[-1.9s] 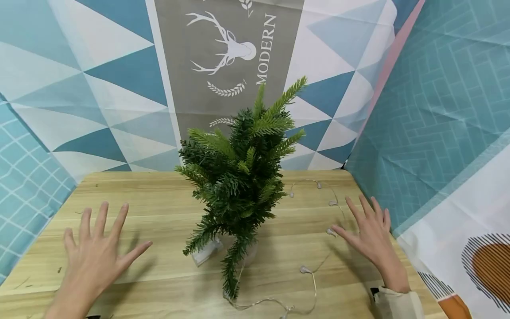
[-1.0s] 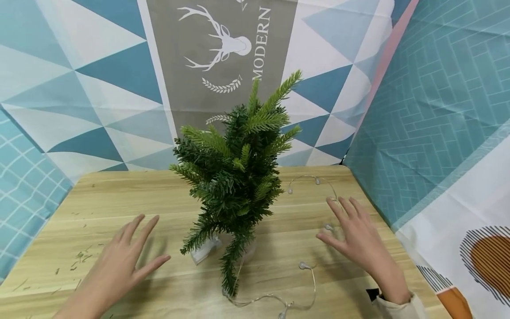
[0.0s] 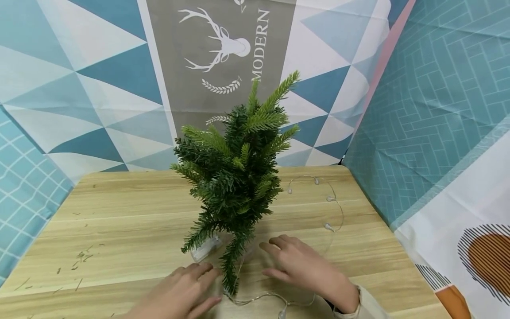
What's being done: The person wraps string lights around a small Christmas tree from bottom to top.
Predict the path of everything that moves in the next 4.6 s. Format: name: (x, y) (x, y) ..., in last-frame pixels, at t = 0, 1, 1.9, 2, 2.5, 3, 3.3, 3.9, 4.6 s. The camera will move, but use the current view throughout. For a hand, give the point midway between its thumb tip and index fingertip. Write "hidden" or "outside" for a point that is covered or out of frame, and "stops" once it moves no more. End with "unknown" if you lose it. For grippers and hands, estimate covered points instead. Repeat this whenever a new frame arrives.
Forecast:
string lights with clear bulbs: (328, 229) (304, 264) (301, 245) (299, 243) (304, 234) (308, 230) (309, 225) (320, 211) (320, 211)
left hand: (217, 288) (238, 296) (237, 274) (237, 270) (244, 257) (246, 251) (239, 244) (236, 246) (242, 256)
right hand: (257, 261) (264, 299) (298, 248) (301, 246) (318, 236) (325, 225) (329, 220) (349, 192) (356, 177)

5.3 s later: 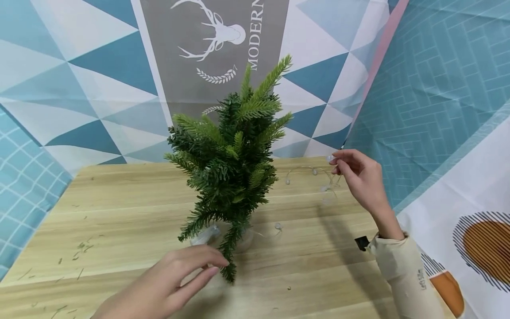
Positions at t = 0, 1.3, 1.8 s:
string lights with clear bulbs: (324, 190) (306, 148) (295, 116)
left hand: (221, 270) (123, 109) (150, 54)
right hand: (333, 159) (330, 59) (296, 26)

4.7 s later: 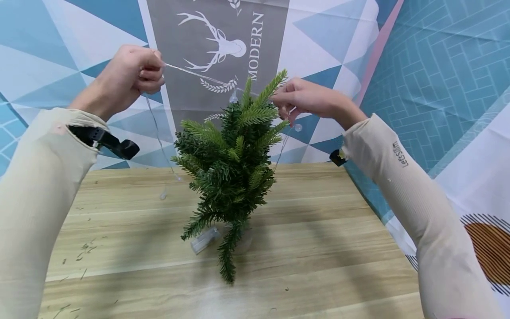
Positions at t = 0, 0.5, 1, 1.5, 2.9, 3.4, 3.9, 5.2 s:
string lights with clear bulbs: (233, 95) (221, 101) (211, 112) (200, 110) (176, 152) (166, 150) (163, 162) (129, 167)
left hand: (149, 66) (147, 78) (137, 96) (124, 93) (92, 139) (75, 136) (53, 150) (64, 177)
right hand: (273, 104) (281, 124) (283, 135) (278, 129) (277, 153) (277, 165) (279, 174) (266, 227)

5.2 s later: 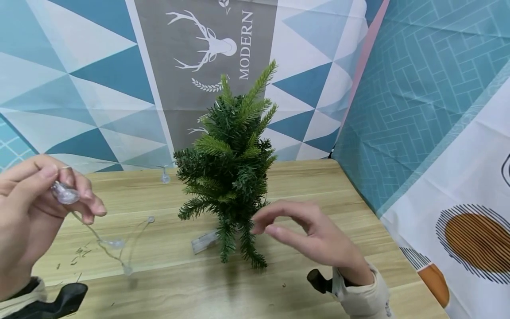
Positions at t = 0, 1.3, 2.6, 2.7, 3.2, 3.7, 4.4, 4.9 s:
string lights with clear bulbs: (120, 168) (150, 223) (193, 208) (199, 213) (234, 210) (272, 198) (291, 189) (298, 204)
left hand: (53, 181) (138, 214) (169, 218) (173, 217) (189, 215) (193, 208) (203, 217) (200, 222)
right hand: (258, 224) (149, 246) (211, 227) (218, 225) (258, 212) (302, 193) (322, 175) (329, 184)

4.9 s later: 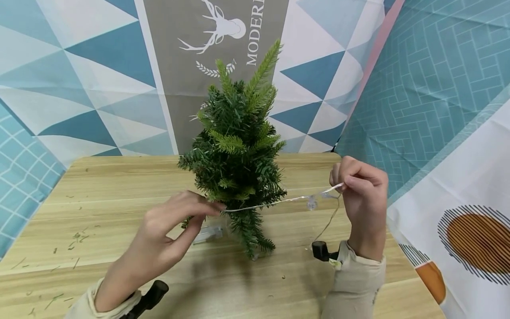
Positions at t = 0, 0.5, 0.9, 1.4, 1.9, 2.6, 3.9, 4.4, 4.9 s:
string lights with clear bulbs: (309, 201) (302, 174) (296, 174) (300, 185) (297, 176) (292, 179) (292, 180) (297, 173) (305, 167)
left hand: (206, 216) (223, 219) (225, 219) (222, 219) (221, 219) (222, 221) (217, 228) (190, 236) (166, 232)
right hand: (341, 181) (333, 159) (318, 158) (325, 172) (318, 162) (307, 168) (311, 165) (323, 153) (331, 134)

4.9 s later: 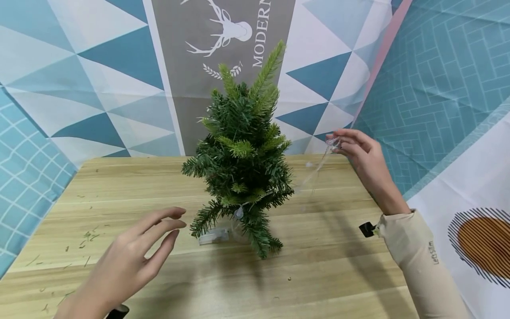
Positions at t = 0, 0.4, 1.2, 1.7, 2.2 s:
string lights with clear bulbs: (311, 168) (312, 161) (311, 128) (297, 116) (289, 105)
left hand: (174, 232) (156, 207) (179, 118) (191, 71) (213, 21)
right hand: (337, 136) (339, 121) (334, 72) (319, 50) (285, 32)

